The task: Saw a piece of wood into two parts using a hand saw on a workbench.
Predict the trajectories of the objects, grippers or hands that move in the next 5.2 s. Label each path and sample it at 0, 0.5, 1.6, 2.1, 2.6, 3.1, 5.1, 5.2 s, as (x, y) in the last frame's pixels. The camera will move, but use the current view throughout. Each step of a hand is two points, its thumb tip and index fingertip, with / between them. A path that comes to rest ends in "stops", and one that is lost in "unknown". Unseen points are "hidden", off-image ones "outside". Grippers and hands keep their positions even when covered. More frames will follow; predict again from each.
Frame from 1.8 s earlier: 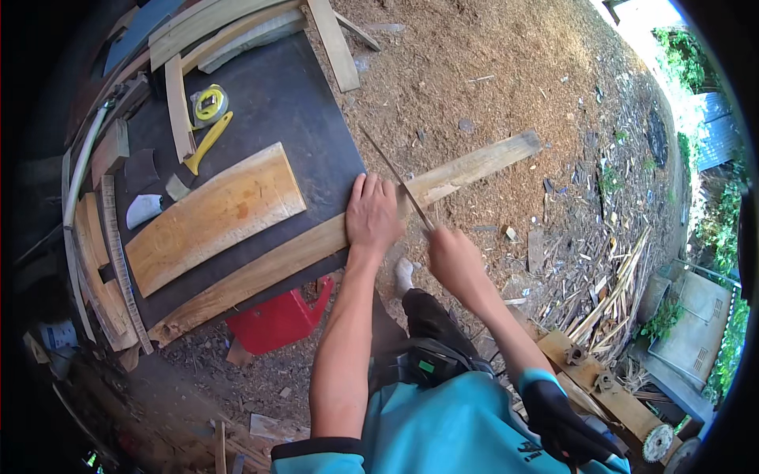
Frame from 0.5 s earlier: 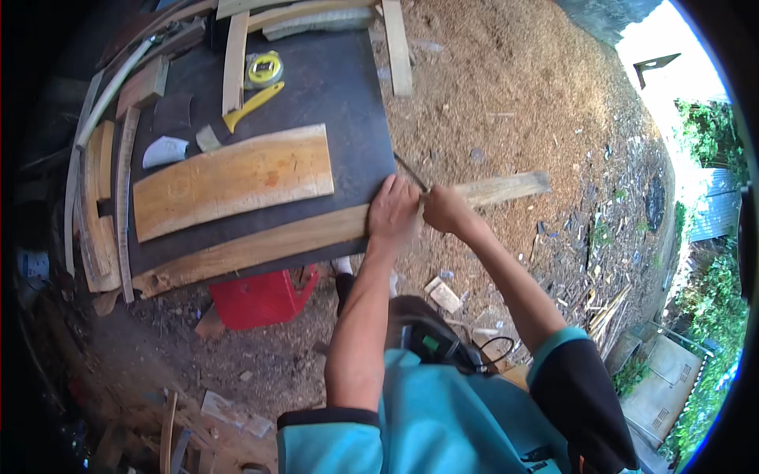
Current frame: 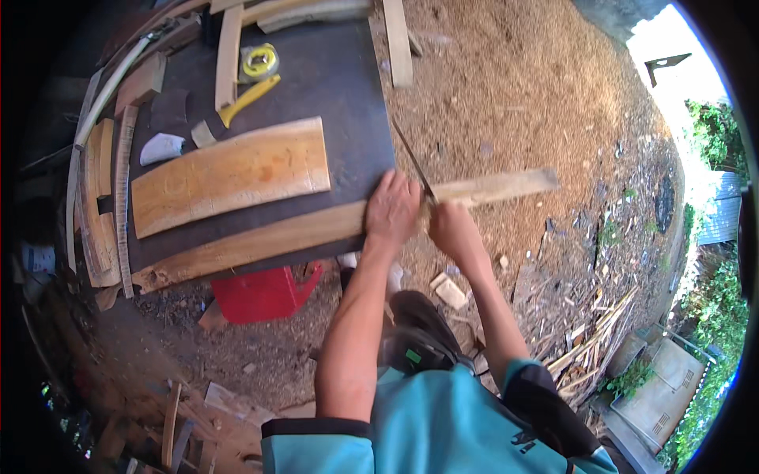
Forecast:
thin metal hand saw: (414, 161) (433, 186) (416, 170) (416, 169) (418, 210) (464, 229) (416, 219) (417, 214)
left hand: (411, 209)/(411, 189) (402, 200)/(401, 186) (403, 205)/(403, 189) (405, 206)/(403, 190) (405, 202)/(399, 190) (392, 201)/(393, 183) (397, 200)/(398, 175) (397, 197)/(398, 173)
right hand: (447, 255)/(448, 257) (440, 265)/(442, 260) (440, 262)/(444, 255) (436, 266)/(439, 265) (435, 260)/(436, 260) (466, 326)/(468, 325) (418, 262)/(422, 257) (421, 259)/(425, 254)

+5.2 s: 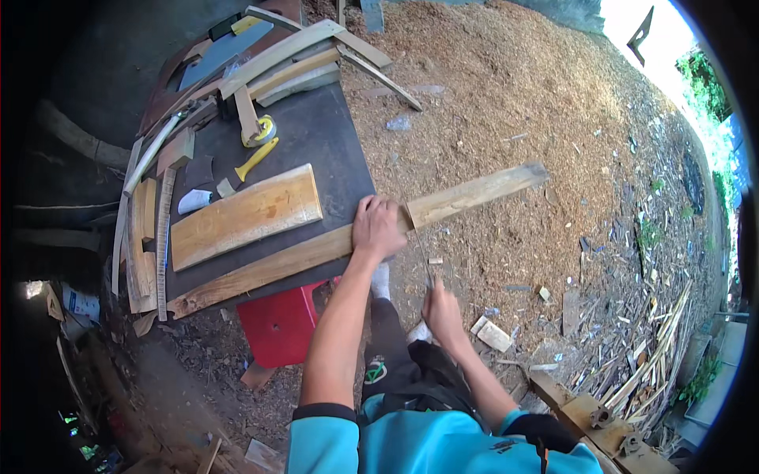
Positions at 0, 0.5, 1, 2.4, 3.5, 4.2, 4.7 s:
thin metal hand saw: (417, 241) (418, 246) (404, 199) (410, 205) (411, 207) (409, 191) (409, 221)
right hand: (428, 285)/(432, 280) (429, 286)/(434, 285) (426, 269)/(431, 264) (438, 276)/(433, 242) (438, 275)/(433, 244) (432, 275)/(426, 239) (431, 282)/(429, 251)

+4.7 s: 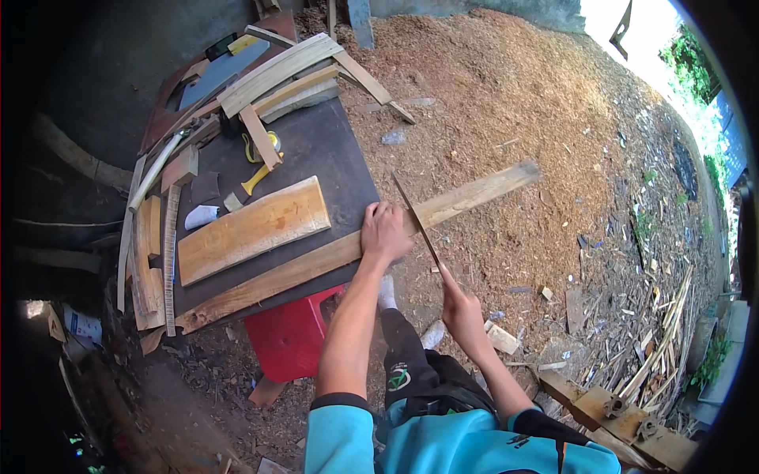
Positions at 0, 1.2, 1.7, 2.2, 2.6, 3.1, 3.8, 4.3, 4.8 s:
thin metal hand saw: (419, 223) (422, 214) (407, 182) (435, 231) (413, 186) (418, 200) (432, 234) (427, 241) (423, 241)
left hand: (407, 235)/(401, 214) (410, 234)/(405, 213) (413, 233)/(406, 212) (416, 238)/(410, 218) (419, 235)/(416, 218) (413, 239)/(409, 222) stops
right hand: (443, 281)/(440, 251) (448, 295)/(447, 265) (430, 237)/(435, 232) (467, 287)/(472, 280) (439, 234)/(438, 227) (457, 270)/(458, 263) (452, 270)/(453, 265) (444, 272)/(445, 262) (444, 268)/(446, 260)

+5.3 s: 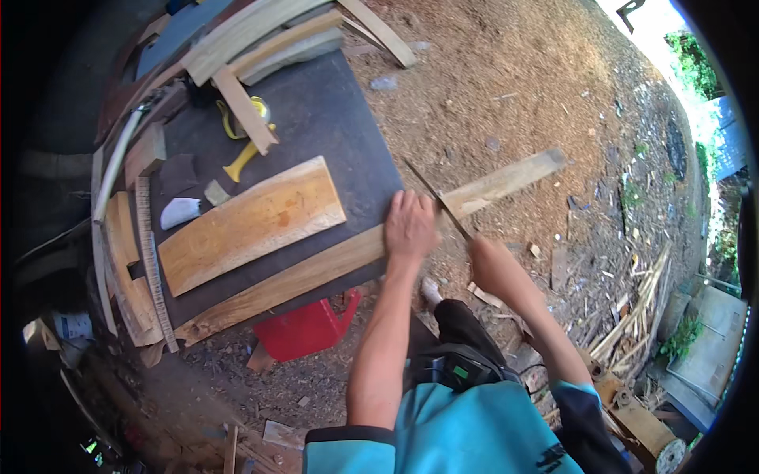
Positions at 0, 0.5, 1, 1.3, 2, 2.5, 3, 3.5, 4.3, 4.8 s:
thin metal hand saw: (440, 200) (430, 172) (434, 205) (458, 249) (422, 172) (420, 175) (422, 151) (435, 217) (420, 155) (419, 157)
left hand: (437, 221)/(428, 209) (429, 225)/(426, 210) (425, 228)/(420, 213) (422, 227)/(416, 210) (417, 222)/(414, 202) (418, 221)/(413, 199) (421, 223)/(417, 199) (418, 224)/(413, 201) (425, 220)/(414, 200) (424, 219)/(415, 198)
right hand: (487, 269)/(488, 265) (464, 247)/(464, 245) (475, 287)/(477, 279) (486, 326)/(490, 321) (445, 249)/(447, 242) (435, 233)/(437, 227) (439, 248)/(442, 239) (445, 271)/(447, 270) (435, 230)/(439, 227) (435, 227)/(440, 227)

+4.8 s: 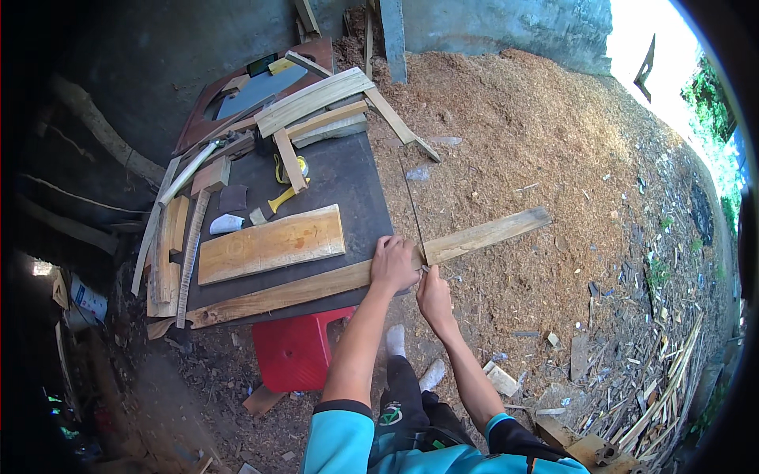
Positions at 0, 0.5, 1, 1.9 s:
thin metal hand saw: (414, 213) (427, 277) (425, 265) (428, 276)
right hand: (424, 275)/(429, 276) (435, 332)/(439, 332) (434, 320)/(439, 320) (435, 331)/(439, 328)

